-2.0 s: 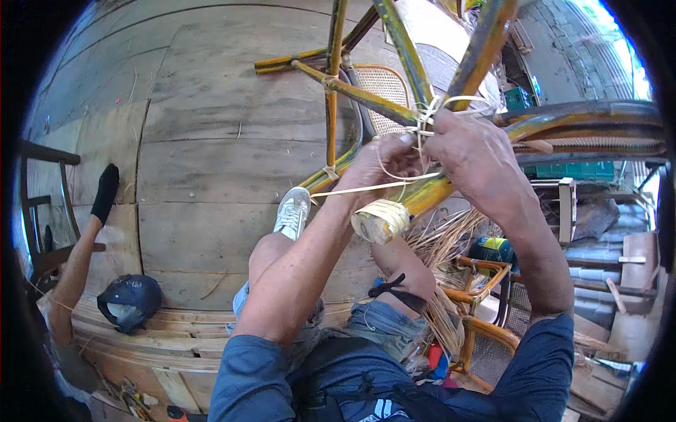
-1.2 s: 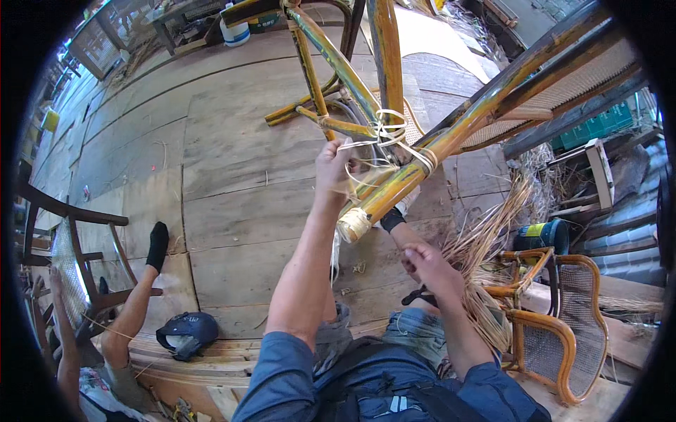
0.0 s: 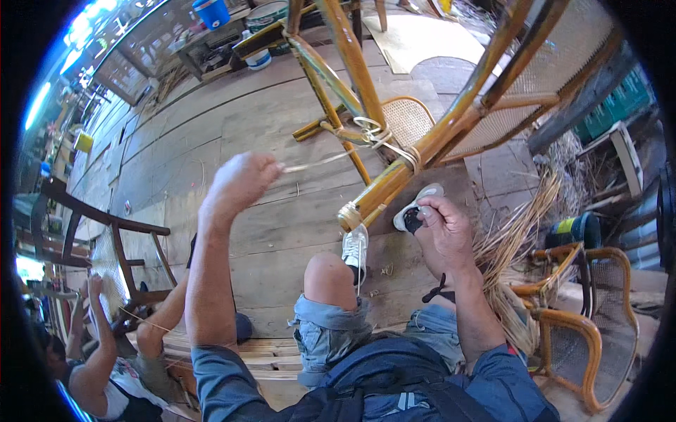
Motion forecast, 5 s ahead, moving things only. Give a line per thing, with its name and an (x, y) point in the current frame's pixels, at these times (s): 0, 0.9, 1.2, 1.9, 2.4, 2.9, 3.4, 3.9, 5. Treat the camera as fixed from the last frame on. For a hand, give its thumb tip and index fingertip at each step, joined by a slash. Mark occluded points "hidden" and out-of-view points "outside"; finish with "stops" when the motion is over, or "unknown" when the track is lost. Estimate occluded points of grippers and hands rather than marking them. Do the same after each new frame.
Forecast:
thin pale rattan strip: (364, 141) (379, 142) (384, 142) (382, 155) (381, 137) (376, 139) (376, 142) (371, 142) (361, 136)
left hand: (282, 166)/(270, 177) (370, 161)/(374, 158) (387, 150)/(385, 141) (384, 161)/(376, 155) (373, 151)/(368, 139) (372, 162)/(363, 137) (366, 169)/(365, 168) (363, 168)/(361, 179) (335, 200)/(325, 207)
right hand: (421, 209)/(418, 201) (363, 124)/(365, 118) (360, 132)/(362, 126) (366, 135)/(366, 132) (449, 226)/(444, 221) (411, 265)/(405, 265) (402, 259)/(396, 258) (412, 239)/(403, 237) (394, 243)/(386, 238)

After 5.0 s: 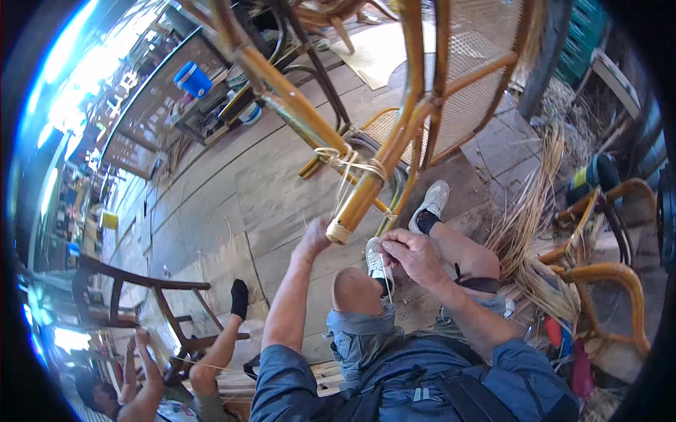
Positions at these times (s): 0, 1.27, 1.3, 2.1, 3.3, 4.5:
thin pale rattan strip: (345, 161) (360, 153) (357, 154) (454, 159) (352, 157) (337, 161)
left hand: (338, 223)/(333, 232) (318, 183)/(329, 180) (311, 186)/(320, 185) (332, 262)/(349, 275) (300, 101)/(306, 105) (179, 209)/(171, 210)
right hand: (386, 245)/(379, 244) (348, 121)/(352, 120) (352, 119)/(356, 116) (446, 169)/(445, 174) (321, 102)/(320, 101) (345, 128)/(352, 134)

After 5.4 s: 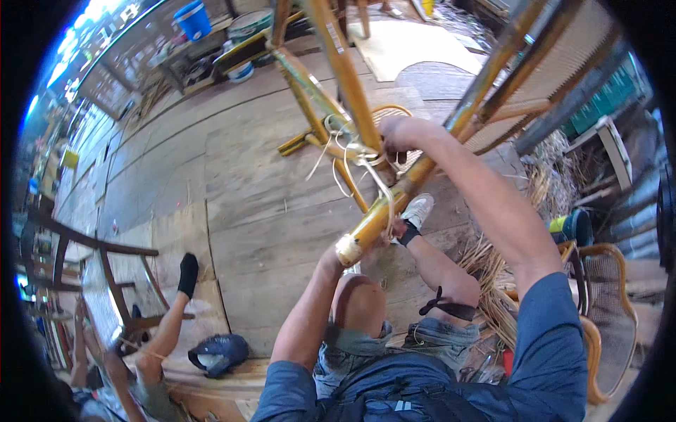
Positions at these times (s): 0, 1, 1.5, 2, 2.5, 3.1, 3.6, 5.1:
thin pale rattan strip: (361, 156) (297, 269) (246, 115) (319, 168) (497, 142) (374, 137) (313, 175) (364, 162)
left hand: (388, 239)/(399, 227) (195, 213)/(212, 208) (207, 102)/(207, 104) (294, 51)/(294, 48) (384, 171)/(377, 143) (306, 161)/(317, 170) (273, 139)/(291, 148) (360, 159)/(360, 166)
right hand: (390, 148)/(389, 144) (526, 298)/(525, 293) (407, 119)/(405, 113) (371, 127)/(367, 130) unknown

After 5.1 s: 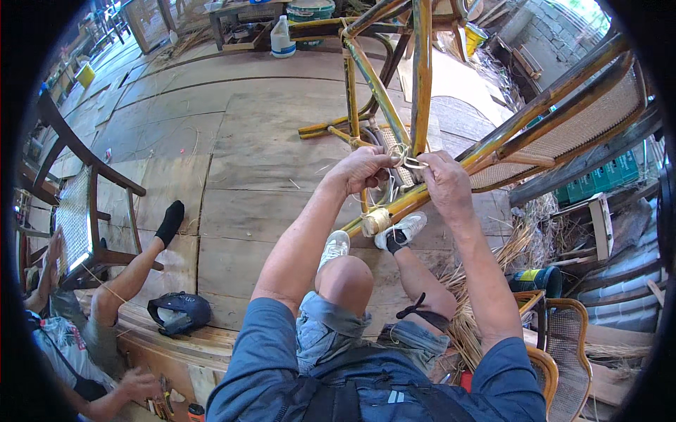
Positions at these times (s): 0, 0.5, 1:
thin pale rattan strip: (400, 157) (382, 148) (356, 156)
left hand: (396, 155)/(393, 161) (362, 149)/(360, 146) (310, 191)/(314, 202)
right hand: (425, 167)/(423, 158) (437, 167)/(435, 157) (401, 262)/(396, 258)

